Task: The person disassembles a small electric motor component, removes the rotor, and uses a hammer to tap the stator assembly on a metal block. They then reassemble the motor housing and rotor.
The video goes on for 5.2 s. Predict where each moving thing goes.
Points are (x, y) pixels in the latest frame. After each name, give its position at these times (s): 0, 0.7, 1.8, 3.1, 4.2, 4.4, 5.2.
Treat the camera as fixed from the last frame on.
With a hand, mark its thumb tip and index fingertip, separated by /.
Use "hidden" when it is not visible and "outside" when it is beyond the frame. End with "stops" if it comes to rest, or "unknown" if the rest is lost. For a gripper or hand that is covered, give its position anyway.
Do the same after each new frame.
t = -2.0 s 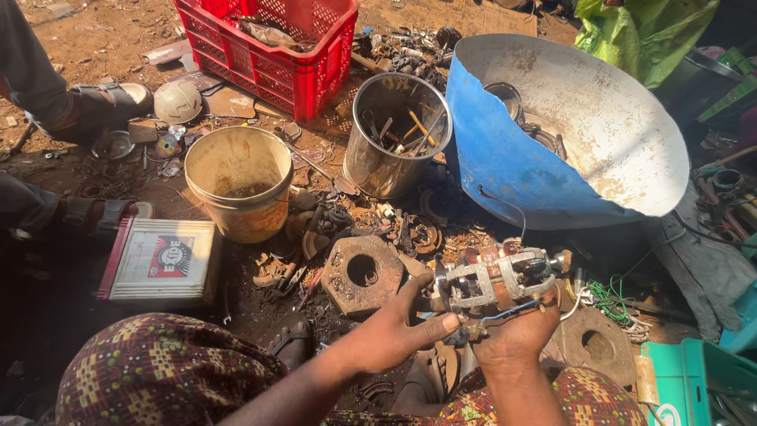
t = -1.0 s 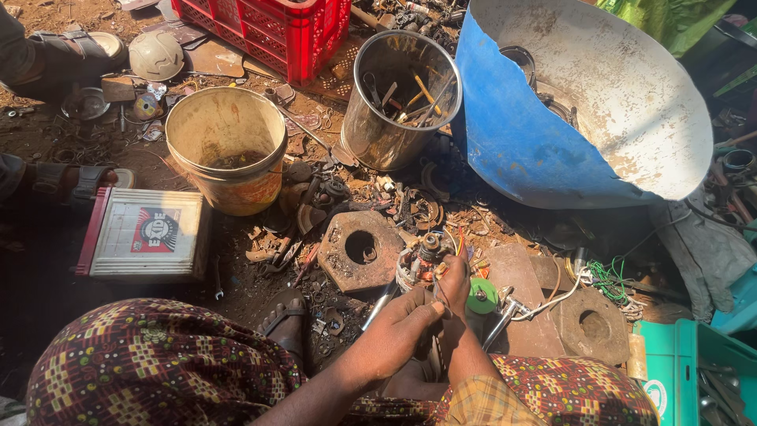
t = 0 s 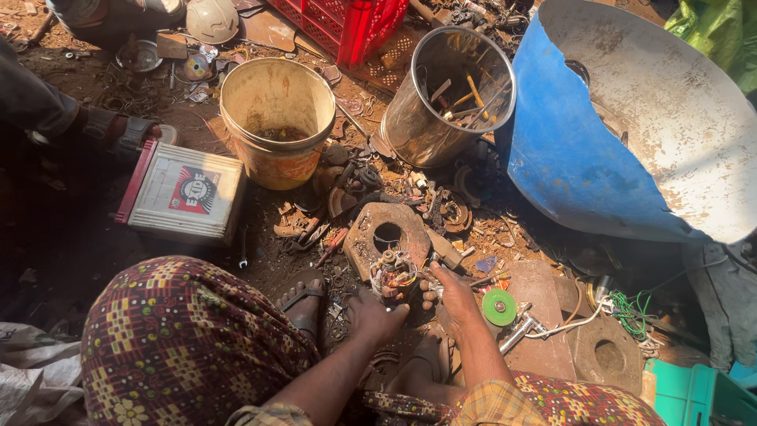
small electric motor: (393, 276) (419, 270) (402, 235) (417, 233) (436, 241) stops
blue wire with connector: (433, 288) (452, 295) (430, 361) hidden hidden hidden hidden
left hand: (408, 305)/(362, 286) (433, 293)/(390, 242) (408, 250)/(377, 219) (428, 259)/(395, 208) (432, 283)/(422, 214) (431, 285)/(426, 217) (436, 280)/(421, 216)
right hand: (433, 263)/(425, 269) (454, 270)/(446, 269) (442, 384)/(447, 378) (432, 278)/(445, 272) (479, 230)/(497, 200) (445, 260)/(447, 232) (449, 255)/(462, 234)

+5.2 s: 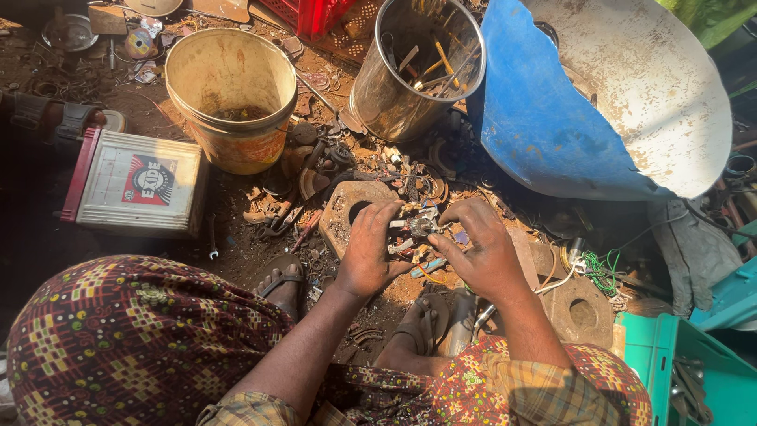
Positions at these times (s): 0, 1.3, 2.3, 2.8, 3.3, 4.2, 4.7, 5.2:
small electric motor: (415, 230) (403, 224) (398, 228) (402, 246) (375, 241) (365, 224) stops
T-handle socket wrench: (455, 73) (455, 73) (455, 73) (455, 73) (455, 73) (455, 73) (456, 77) (531, 102)
left hand: (417, 266)/(398, 202) (363, 201)/(406, 203) (345, 197)/(411, 200) (382, 213)/(406, 222) (363, 225)/(345, 233) (373, 233)/(355, 217) stops
right hand: (429, 242)/(442, 219) (436, 251)/(436, 210) (423, 233)/(430, 222) (423, 238)/(422, 229) (375, 255)/(389, 231) (458, 113)/(469, 106) (453, 65)/(448, 72) (602, 135)/(569, 136)

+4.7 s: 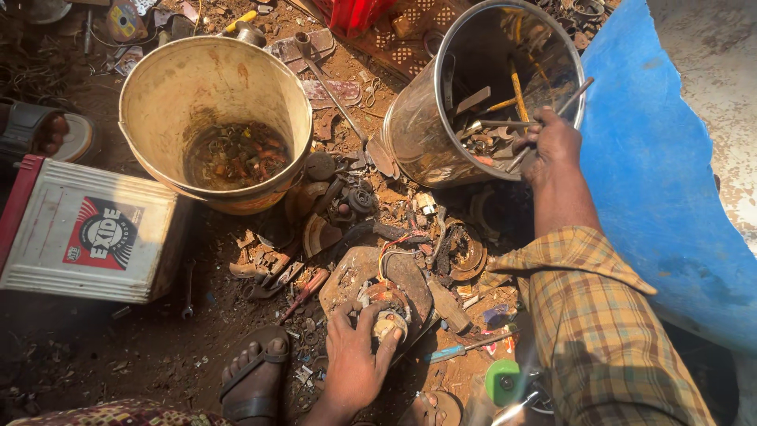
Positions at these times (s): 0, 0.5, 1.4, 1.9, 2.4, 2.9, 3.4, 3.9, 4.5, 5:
small electric motor: (386, 315) (383, 307) (390, 306) (393, 311) (393, 306) (388, 299) (386, 304) (396, 339) (405, 338) (405, 338)
T-handle socket wrench: (546, 128) (699, 275) (451, 409) (426, 411) (453, 401) (452, 381) (457, 374) (465, 317) (495, 372) (482, 391)
left hand: (396, 333)/(380, 301) (394, 322)/(375, 292) (392, 322)/(376, 294) (394, 329)/(381, 299) (393, 328)/(377, 300) (390, 315)/(370, 289) (388, 310)/(363, 283) (355, 318)/(342, 294) (466, 378)/(483, 321) (460, 372)/(472, 346)
right hand: (544, 104)/(534, 111) outside/(732, 324) outside outside/(403, 425) (458, 423)/outside (443, 408)/(454, 397) (459, 372)/(466, 371) (460, 315)/(475, 325) (466, 357)/(485, 338) (488, 377)/(486, 347)

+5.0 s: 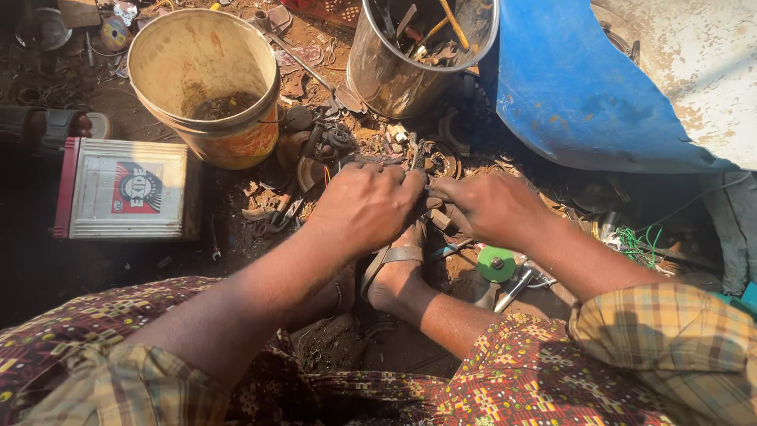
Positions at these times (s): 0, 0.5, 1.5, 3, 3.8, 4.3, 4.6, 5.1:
T-handle socket wrench: (420, 189) (448, 208) hidden (454, 195) (429, 189) (413, 194) (443, 192) (437, 211)
left hand: (408, 192)/(413, 174) (463, 249)/(457, 224) (424, 187)/(423, 132) (412, 205)/(428, 190) (415, 203)/(437, 189) (406, 209)/(419, 188) (420, 205)/(422, 190) (408, 213)/(423, 190)
right hand: (443, 210)/(437, 191) (449, 214)/(459, 209) (445, 195)/(450, 179) (483, 209)/(449, 175) (450, 205)/(443, 171) (451, 184)/(467, 162) (431, 227)/(438, 224) (487, 156)/(489, 160)

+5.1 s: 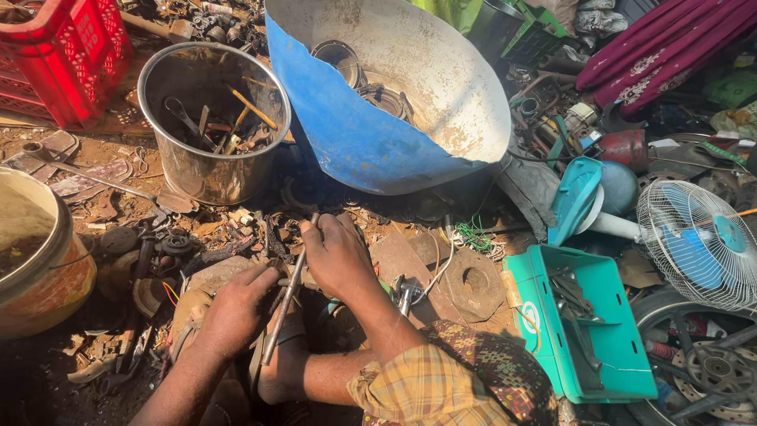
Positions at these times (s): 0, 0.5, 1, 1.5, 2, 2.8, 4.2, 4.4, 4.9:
T-handle socket wrench: (290, 290) (285, 262) (290, 267) (265, 240) (303, 270) (309, 270) (311, 266) (322, 265) (306, 267)
left hand: (270, 301)/(275, 272) (284, 282)/(282, 265) (279, 287)/(281, 264) (284, 292)/(288, 271) (286, 293)/(288, 265) (285, 289)/(293, 261) (289, 284)/(298, 258) (284, 286)/(301, 261) (284, 280)/(280, 268)
right hand: (302, 230)/(311, 228) (305, 307)/(322, 300) (243, 359)/(259, 341) (243, 240)/(253, 226) (317, 255)/(333, 266) (280, 228)/(289, 218) (327, 302)/(331, 286) (306, 279)/(313, 277) (285, 273)/(296, 263)

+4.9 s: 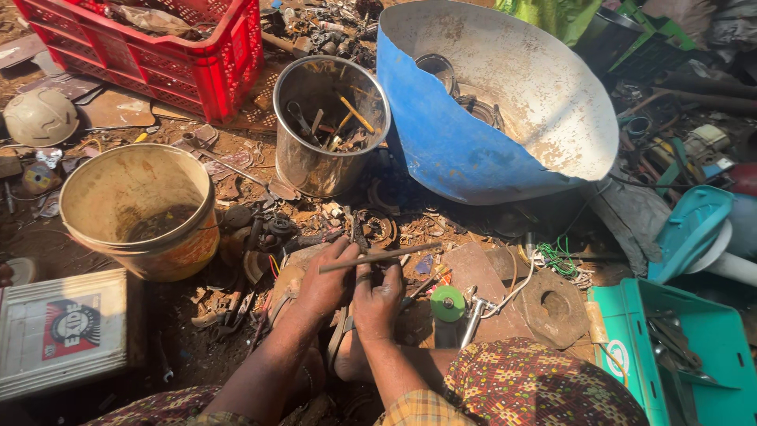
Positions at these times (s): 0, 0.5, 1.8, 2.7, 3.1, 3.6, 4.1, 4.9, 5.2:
T-handle socket wrench: (378, 258) (375, 247) (362, 259) (365, 257) (350, 258) (363, 253) (368, 254) (372, 249) (368, 258)
left hand: (355, 267)/(354, 255) (332, 272)/(353, 247) (336, 273)/(347, 244) (335, 276)/(353, 253) (330, 268)/(332, 249) (330, 267)/(345, 245) (335, 276)/(352, 243) (330, 269)/(343, 243) (327, 267)/(335, 247)

